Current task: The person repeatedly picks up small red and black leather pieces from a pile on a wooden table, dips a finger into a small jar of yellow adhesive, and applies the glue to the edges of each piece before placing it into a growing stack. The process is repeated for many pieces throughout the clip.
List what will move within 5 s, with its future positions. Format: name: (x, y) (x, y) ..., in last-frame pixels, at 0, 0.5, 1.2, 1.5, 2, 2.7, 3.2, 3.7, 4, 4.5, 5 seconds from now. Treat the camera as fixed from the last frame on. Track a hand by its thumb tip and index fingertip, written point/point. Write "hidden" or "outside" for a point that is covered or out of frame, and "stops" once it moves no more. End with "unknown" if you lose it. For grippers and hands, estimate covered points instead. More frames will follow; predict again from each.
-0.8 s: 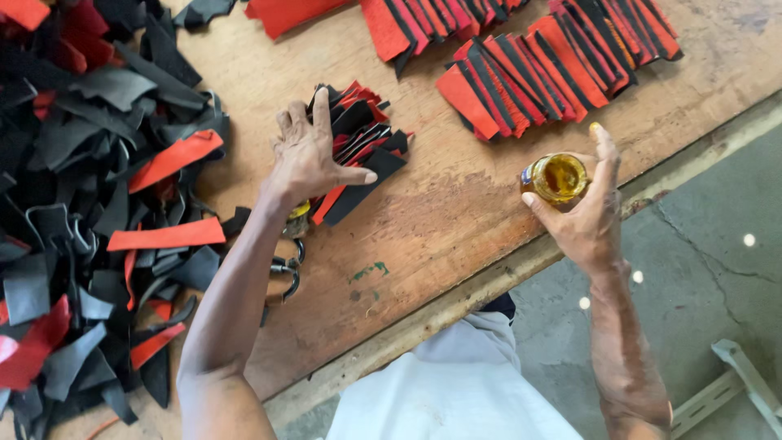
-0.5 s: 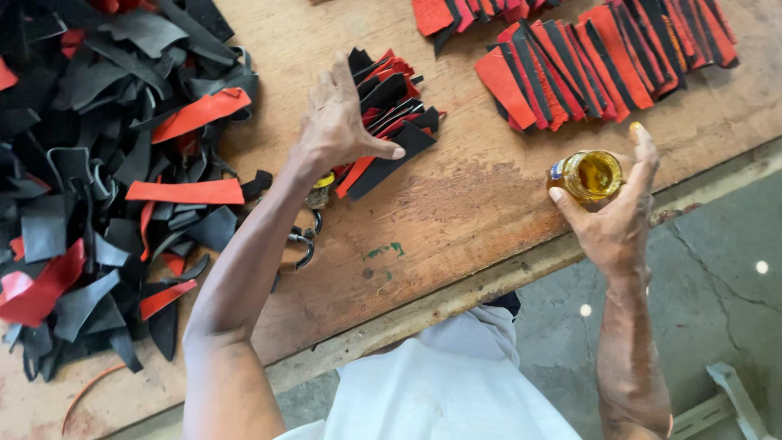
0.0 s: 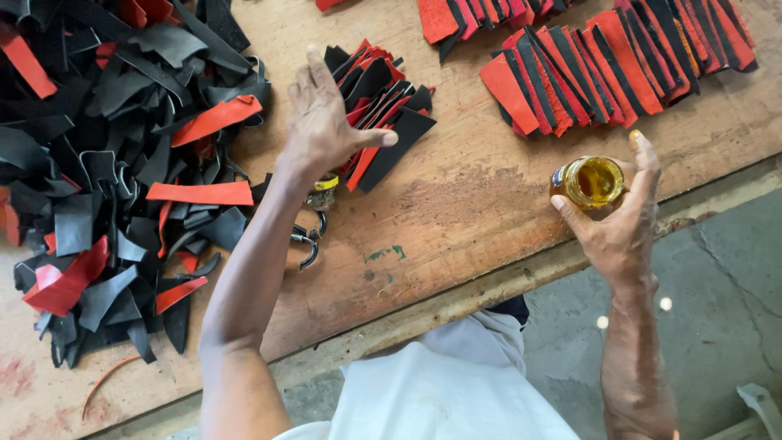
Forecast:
small glass jar of yellow glue: (590, 182) (487, 195) (446, 172) (505, 172) (554, 161) (550, 171) stops
round glue-crusted lump: (321, 193) (313, 187) (269, 167) (248, 157) stops
loose bunch of red and black leather pieces: (376, 104) (376, 104) (376, 104) (376, 104) (371, 131) (353, 117) stops
tapered black leather piece: (396, 148) (396, 148) (396, 148) (396, 148) (396, 148) (422, 153) (417, 162) (441, 162) (445, 186) (449, 182) (443, 147)
left hand: (395, 143)/(302, 37) (323, 194)/(313, 165) (294, 120)/(262, 79) (405, 139)/(361, 23) (396, 156)/(366, 75) (400, 159)/(424, 139) (418, 145)/(429, 134) (431, 159)/(447, 117) (434, 180)/(462, 138) (433, 184)/(464, 131) (425, 163)/(448, 91)
right hand: (551, 200)/(640, 138) (465, 219)/(522, 138) (435, 199)/(473, 110) (485, 194)/(547, 114) (527, 183)/(609, 102) (544, 234)/(562, 180) (556, 237)/(575, 189) (599, 261)/(693, 232) (451, 240)/(524, 142) (436, 226)/(498, 129) (420, 235)/(431, 168)

